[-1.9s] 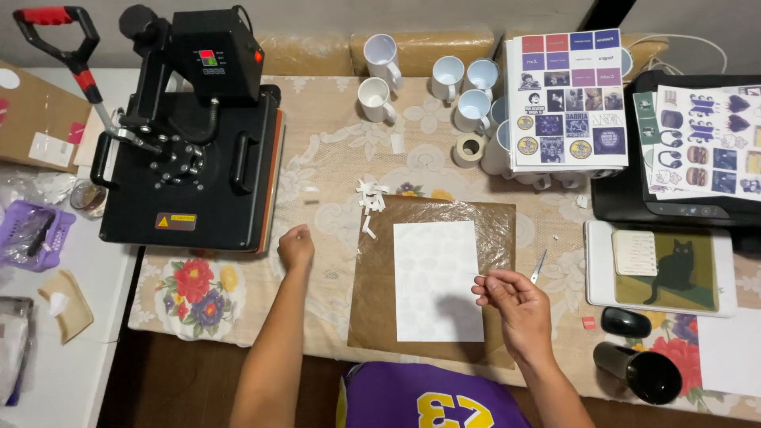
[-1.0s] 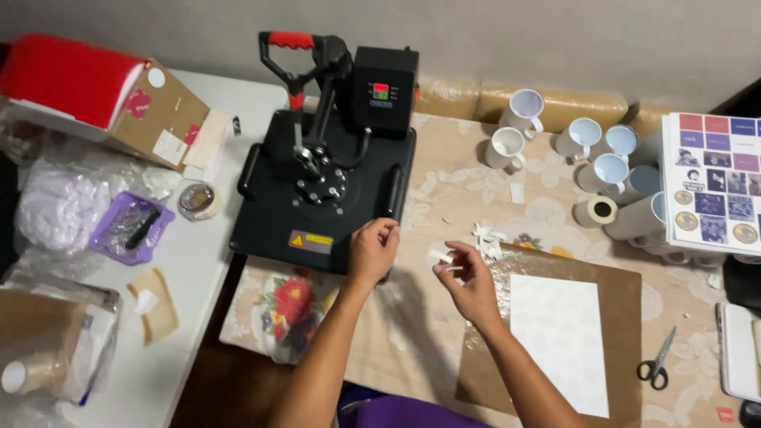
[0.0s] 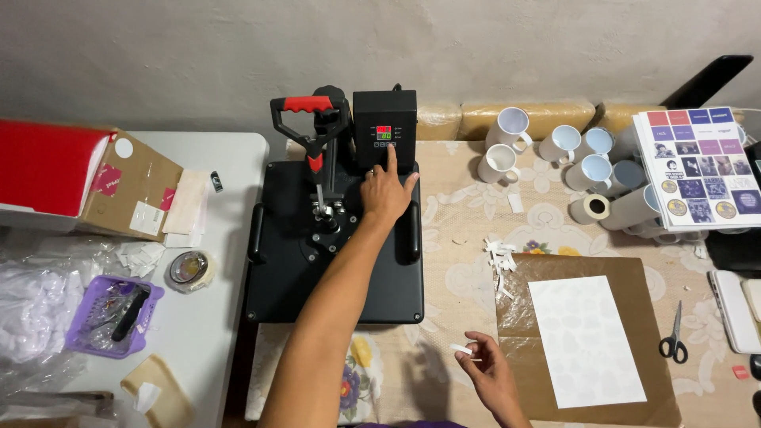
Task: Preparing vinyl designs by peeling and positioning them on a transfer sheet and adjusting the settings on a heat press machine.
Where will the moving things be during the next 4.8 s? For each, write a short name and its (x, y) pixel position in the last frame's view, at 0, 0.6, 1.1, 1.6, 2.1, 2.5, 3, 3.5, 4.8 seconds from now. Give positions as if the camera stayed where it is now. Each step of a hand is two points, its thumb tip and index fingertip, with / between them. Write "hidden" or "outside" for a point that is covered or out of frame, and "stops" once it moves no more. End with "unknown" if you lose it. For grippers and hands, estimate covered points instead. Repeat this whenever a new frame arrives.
black swing-away heat press head: (334, 228) (334, 228) (334, 228) (334, 228) (331, 230) (317, 226) (280, 211) (270, 203) (327, 228)
small white paper strip: (461, 350) (465, 351) (465, 350) (465, 350) (467, 346) (483, 349) (464, 383) (458, 389) (456, 299)
left hand: (417, 173)/(389, 145) (415, 174)/(390, 146) (413, 169)/(390, 145) (428, 196)/(393, 178) (412, 239)/(400, 230) (391, 253)/(381, 243) (323, 266)/(316, 248) (302, 259)/(293, 242) (406, 264)/(402, 238)
right hand: (460, 354)/(464, 337) (464, 355)/(468, 338) (464, 354)/(467, 338) (465, 353)/(468, 337) (466, 351)/(467, 334) (484, 353)/(484, 337) (461, 386)/(463, 371) (457, 395)/(458, 382) (447, 314)/(461, 292)

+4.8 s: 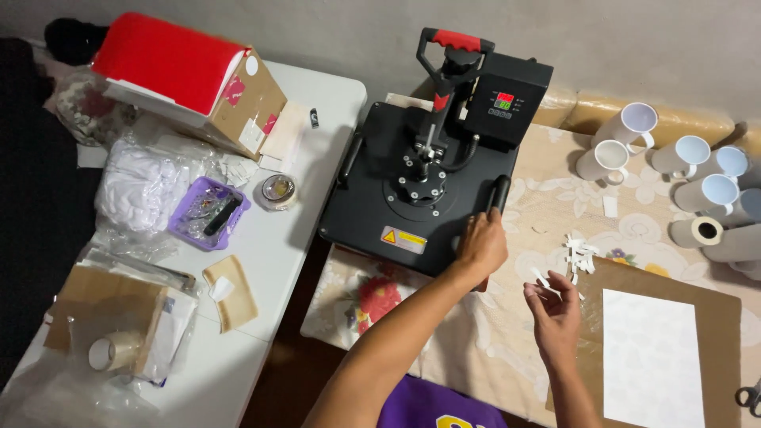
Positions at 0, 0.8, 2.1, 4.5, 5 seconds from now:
small white paper strip: (541, 279) hidden (385, 315) hidden hidden
tape roll with shiny round tin: (277, 191) (258, 198) (206, 228) (183, 253) (183, 253)
flat stack of pale paper packets: (283, 138) (283, 138) (283, 138) (297, 130) (292, 126)
left hand: (493, 235)/(494, 209) (283, 208)/(260, 186) (221, 238)/(197, 213) (308, 152)/(292, 131) (288, 141)/(287, 138)
right hand: (529, 291)/(547, 275) (441, 344)/(442, 328) (373, 316)/(375, 304) unknown

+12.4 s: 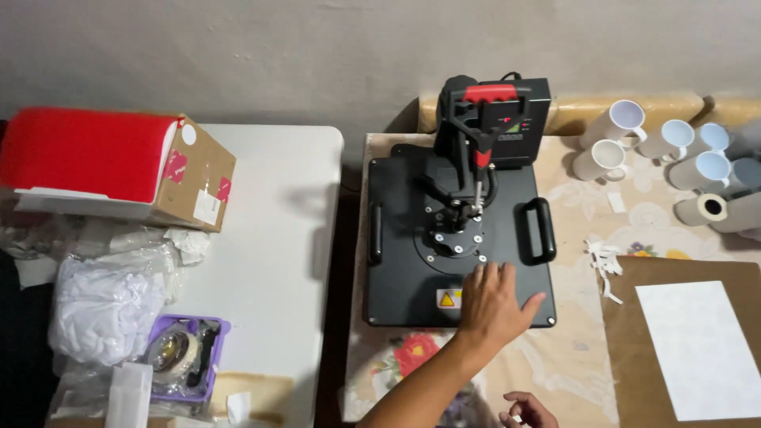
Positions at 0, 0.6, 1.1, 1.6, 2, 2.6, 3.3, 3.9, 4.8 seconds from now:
black swing-away heat press head: (457, 232) (443, 215) (391, 193) (355, 147) (356, 139) (361, 132) (380, 140) stops
small white paper strip: hidden (579, 410) hidden hidden hidden outside outside (656, 425) (670, 425)
left hand: (542, 294)/(510, 278) (544, 246)/(525, 237) (439, 257)/(426, 247) (329, 216)/(328, 202) (318, 203)/(323, 190) (319, 193)/(323, 179) (476, 232)/(458, 202) (502, 226)/(479, 199) (513, 230)/(513, 219)
right hand: (499, 412)/(504, 396) (559, 404)/(562, 389) (556, 399)/(559, 378) (557, 410)/(562, 390) (562, 419)/(568, 403) outside/(568, 423) outside/(602, 423) (647, 419)/(652, 405) (661, 417)/(663, 403)

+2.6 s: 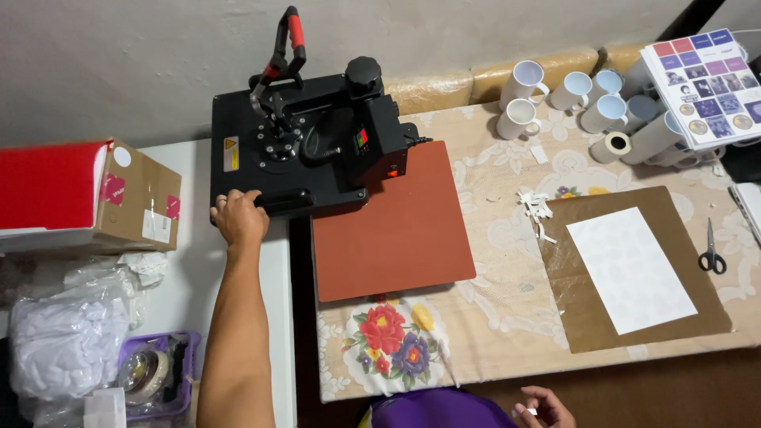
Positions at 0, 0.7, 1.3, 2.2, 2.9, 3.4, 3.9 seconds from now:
small white paper strip: (531, 411) (562, 403) (601, 377) (613, 375) (603, 366) (609, 366) (592, 373)
left hand: (256, 207)/(259, 193) (410, 222)/(391, 197) (431, 213)/(409, 191) (443, 215)/(443, 205) (508, 302)/(513, 270) (309, 274)/(282, 280) (411, 227)/(394, 204)
right hand: (515, 404)/(521, 390) (547, 397)/(552, 384) (593, 374)/(596, 360) (604, 369)/(605, 356) (599, 368)/(597, 353) (601, 364)/(602, 349) (584, 373)/(585, 357)

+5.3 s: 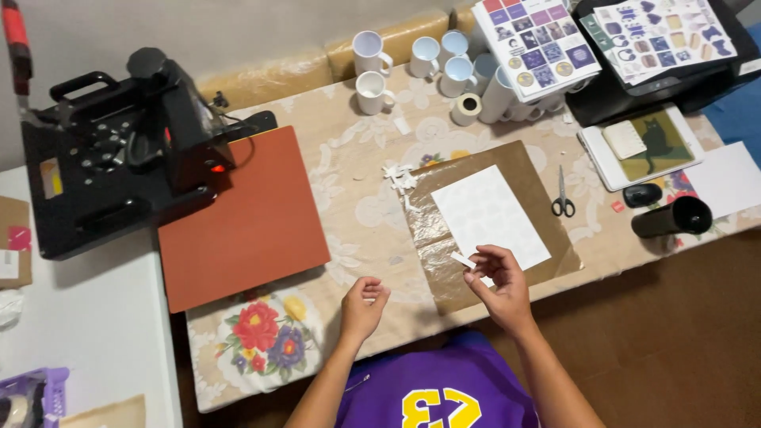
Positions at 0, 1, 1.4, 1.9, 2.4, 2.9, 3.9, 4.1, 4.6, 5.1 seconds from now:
white transfer sheet: (490, 221) (505, 223) (506, 224) (506, 224) (508, 220) (507, 218) (515, 209) (515, 200) (605, 219) (621, 215)
small white paper strip: (464, 260) (544, 225) (547, 224) (548, 222) (547, 223) (557, 217) hidden hidden hidden hidden
left hand: (388, 290)/(378, 281) (478, 238)/(457, 245) (477, 236)/(455, 244) (479, 233)/(455, 246) (482, 229)/(452, 245) (485, 225)/(452, 242) (484, 216)/(468, 217) (486, 205)/(478, 200) (531, 229)/(521, 208) (532, 231)/(514, 210)
right hand: (468, 275)/(481, 246) (537, 248)/(551, 218) (539, 249)/(553, 218) (540, 251)/(553, 215) (540, 254)/(551, 215) (542, 253)/(560, 212) (539, 254)/(563, 212) (538, 243)/(571, 202) (660, 153)/(636, 121) (667, 122)/(654, 86)

